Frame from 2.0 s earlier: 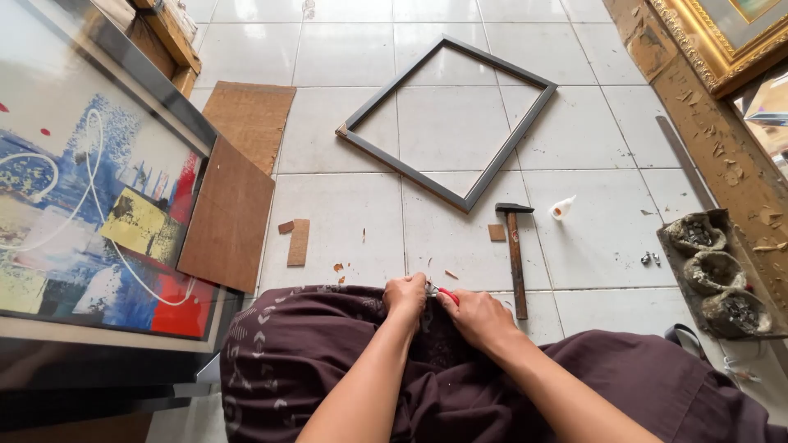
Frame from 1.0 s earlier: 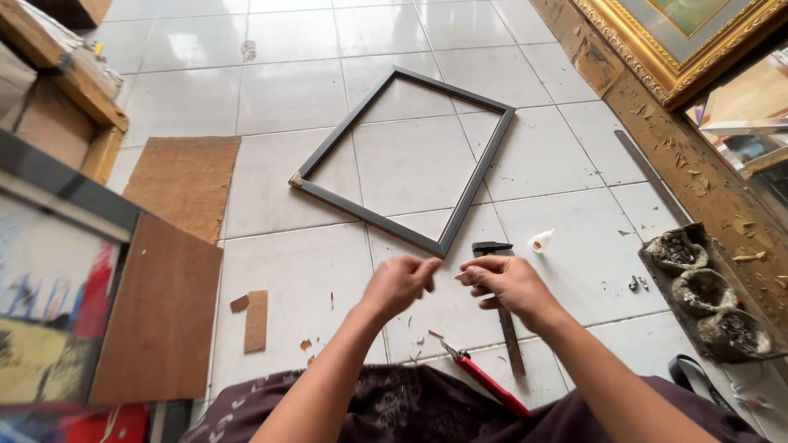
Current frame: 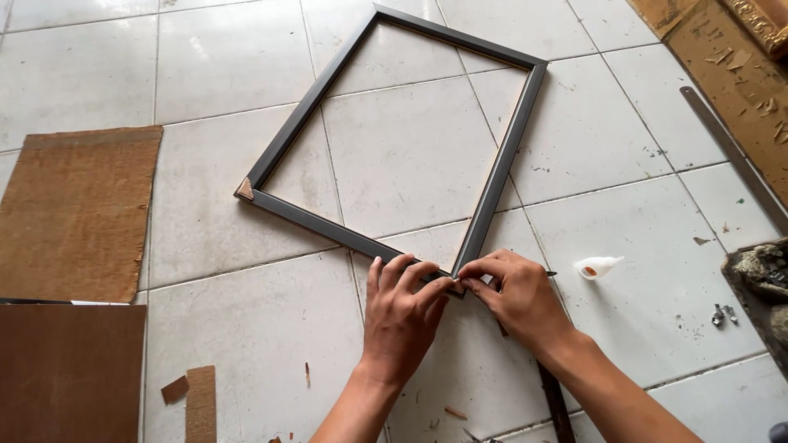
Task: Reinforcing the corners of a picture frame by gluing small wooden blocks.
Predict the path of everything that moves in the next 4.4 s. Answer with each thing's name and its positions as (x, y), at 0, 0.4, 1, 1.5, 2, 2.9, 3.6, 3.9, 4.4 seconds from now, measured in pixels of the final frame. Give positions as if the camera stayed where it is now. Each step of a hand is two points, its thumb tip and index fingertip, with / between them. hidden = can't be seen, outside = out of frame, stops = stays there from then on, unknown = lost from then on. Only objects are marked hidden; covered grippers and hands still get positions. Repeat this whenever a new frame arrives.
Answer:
small white glue bottle: (595, 267) (595, 267) (566, 267) (490, 305) (486, 301) (479, 304) (472, 302) (501, 287) (592, 261)
left hand: (446, 296)/(449, 285) (451, 298)/(453, 277) (432, 285)/(438, 278) (430, 283)/(434, 275) (430, 283)/(433, 275) (427, 279)/(431, 271) (422, 279)/(428, 268) (425, 278)/(424, 266) (445, 282)/(451, 268)
right hand: (469, 284)/(462, 277) (510, 263)/(507, 253) (545, 269)/(542, 270) (475, 309)/(485, 320) (474, 304)/(478, 310) (467, 308)/(474, 314) (461, 306)/(474, 321) (489, 289)/(494, 302) (574, 270)/(606, 248)

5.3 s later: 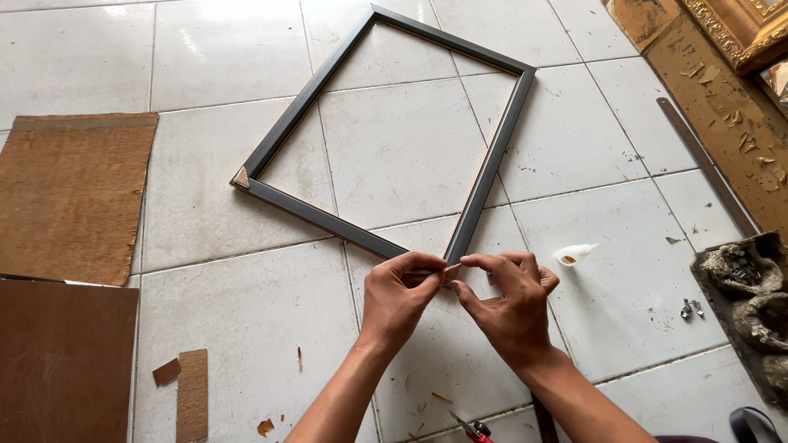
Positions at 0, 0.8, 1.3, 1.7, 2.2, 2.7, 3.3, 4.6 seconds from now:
left hand: (444, 277)/(447, 266) (422, 269)/(425, 262) (420, 269)/(422, 261) (416, 281)/(434, 274) (417, 280)/(433, 272) (417, 276)/(434, 272) (417, 292)/(429, 277) (419, 277)/(439, 275)
right hand: (454, 285)/(463, 261) (455, 278)/(461, 252) (454, 278)/(460, 250) (462, 287)/(458, 274) (461, 296)/(449, 276) (468, 286)/(448, 276) (470, 283)/(448, 273) (478, 284)/(449, 271)

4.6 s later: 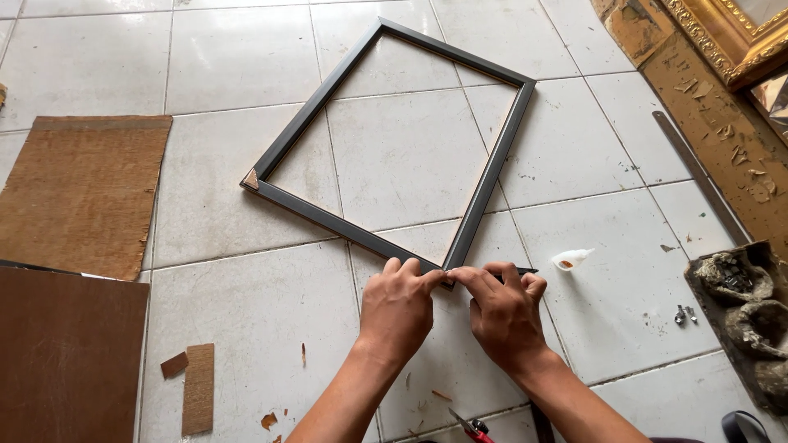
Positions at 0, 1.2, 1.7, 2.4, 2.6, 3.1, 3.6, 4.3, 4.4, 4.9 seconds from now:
dark grey picture frame: (396, 150) (396, 150) (396, 150) (396, 150) (396, 150) (396, 150) (396, 150) (378, 137) (383, 130) (443, 137)
small triangular wooden block: (448, 278) (447, 278) (448, 276) (448, 275) (447, 273) (446, 272) (444, 278) (421, 270) (401, 288) (299, 312)
left hand: (421, 279)/(440, 277) (417, 305)/(437, 274) (421, 308)/(440, 268) (408, 287)/(431, 264) (415, 294)/(439, 271) (413, 291)/(437, 270) (420, 277)/(423, 247) (331, 193)/(359, 197) (318, 202)/(346, 210) (264, 186)/(299, 209)
right hand: (479, 286)/(450, 273) (483, 293)/(457, 268) (486, 301)/(456, 268) (481, 293)/(458, 259) (472, 301)/(454, 281) (471, 292)/(449, 284) (490, 290)/(484, 329) (440, 243)/(413, 244) (422, 263)/(393, 263) (759, 171)/(698, 165)

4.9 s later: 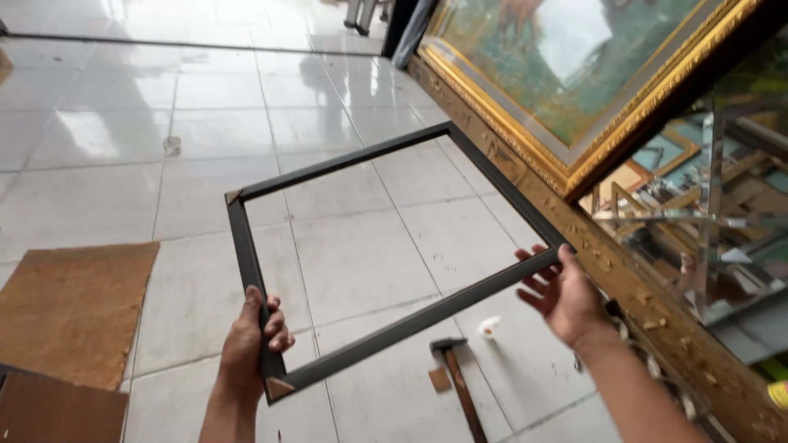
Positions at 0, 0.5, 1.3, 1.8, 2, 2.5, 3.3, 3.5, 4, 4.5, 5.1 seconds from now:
dark grey picture frame: (382, 246) (394, 252) (342, 253) (341, 252) (337, 251) (349, 264) stops
small triangular wooden block: (278, 389) (237, 302) (205, 246) (205, 237) (203, 241) (202, 261) stops
small square plywood piece: (440, 379) (440, 379) (440, 379) (440, 379) (440, 379) (440, 379) (439, 418) (420, 431) outside outside outside
left hand: (248, 290)/(274, 307) (293, 304)/(319, 284) (362, 317)/(365, 318) (358, 320)/(359, 323) (358, 326)/(364, 325) (374, 379)/(362, 364) outside outside outside outside outside
right hand: (564, 253)/(535, 252) (551, 310)/(537, 305) (418, 335)/(417, 353) (374, 411)/(380, 365) (412, 441)/(421, 426) (432, 436)/(426, 424) outside/(453, 437) outside outside outside outside

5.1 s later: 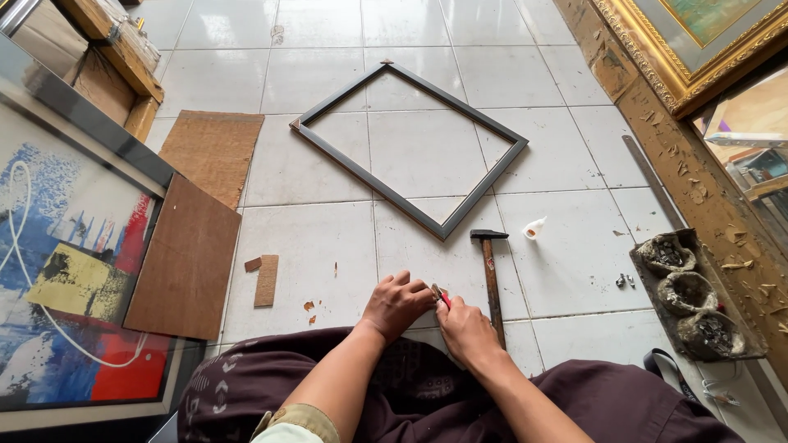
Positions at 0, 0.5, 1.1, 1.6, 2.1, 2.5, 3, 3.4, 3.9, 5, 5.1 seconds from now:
red utility knife: (445, 299) (450, 310) (472, 328) (459, 304) (452, 300) (453, 299) (449, 297) (461, 325) (497, 324) (494, 343) (493, 345)
small square plywood piece: (433, 295) (439, 298) (438, 294) (437, 291) hidden hidden hidden (441, 295) (436, 309) (443, 323) (446, 322)
left hand: (431, 297)/(425, 296) (436, 300)/(424, 300) (444, 292)/(438, 279) (430, 299)/(434, 295) (440, 293)/(431, 295) (441, 294)/(431, 295) (439, 293)/(428, 294) (435, 294)/(428, 291) (431, 307)/(435, 303) (440, 320)/(435, 323) (444, 321)/(438, 325)
right hand: (442, 303)/(451, 316) (446, 312)/(457, 327) (466, 321)/(460, 345) (452, 303)/(456, 321) (445, 302)/(456, 317) (445, 303)/(456, 320) (444, 301)/(455, 316) (455, 328)/(466, 345) (466, 323)/(473, 307) (450, 331)/(469, 315) (451, 329)/(468, 315)

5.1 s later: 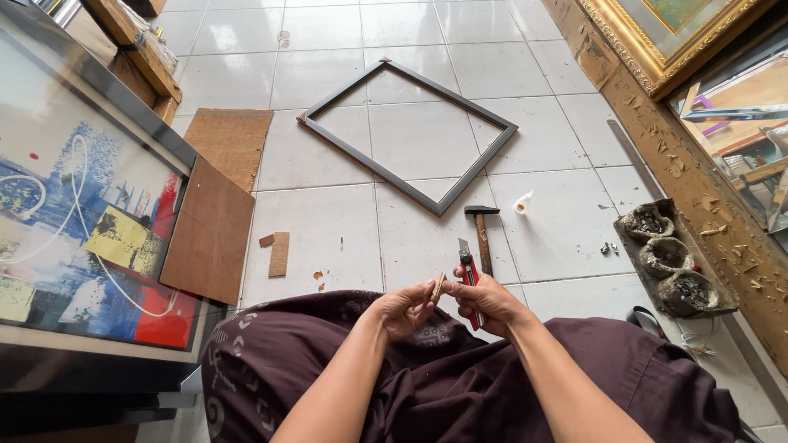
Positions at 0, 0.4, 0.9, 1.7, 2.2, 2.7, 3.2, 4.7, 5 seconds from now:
red utility knife: (469, 281) (475, 269) (457, 282) (442, 285) (435, 296) stops
small square plywood piece: (438, 288) (444, 289) (416, 277) (410, 276) (413, 295) stops
left hand: (435, 282)/(430, 287) (440, 283)/(439, 284) (422, 282)/(422, 277) (408, 274)/(418, 285) (407, 281)/(413, 289) stops
right hand: (440, 284)/(456, 274) (448, 292)/(464, 281) (442, 284)/(456, 301) (432, 285)/(434, 297) (429, 290)/(444, 314) stops

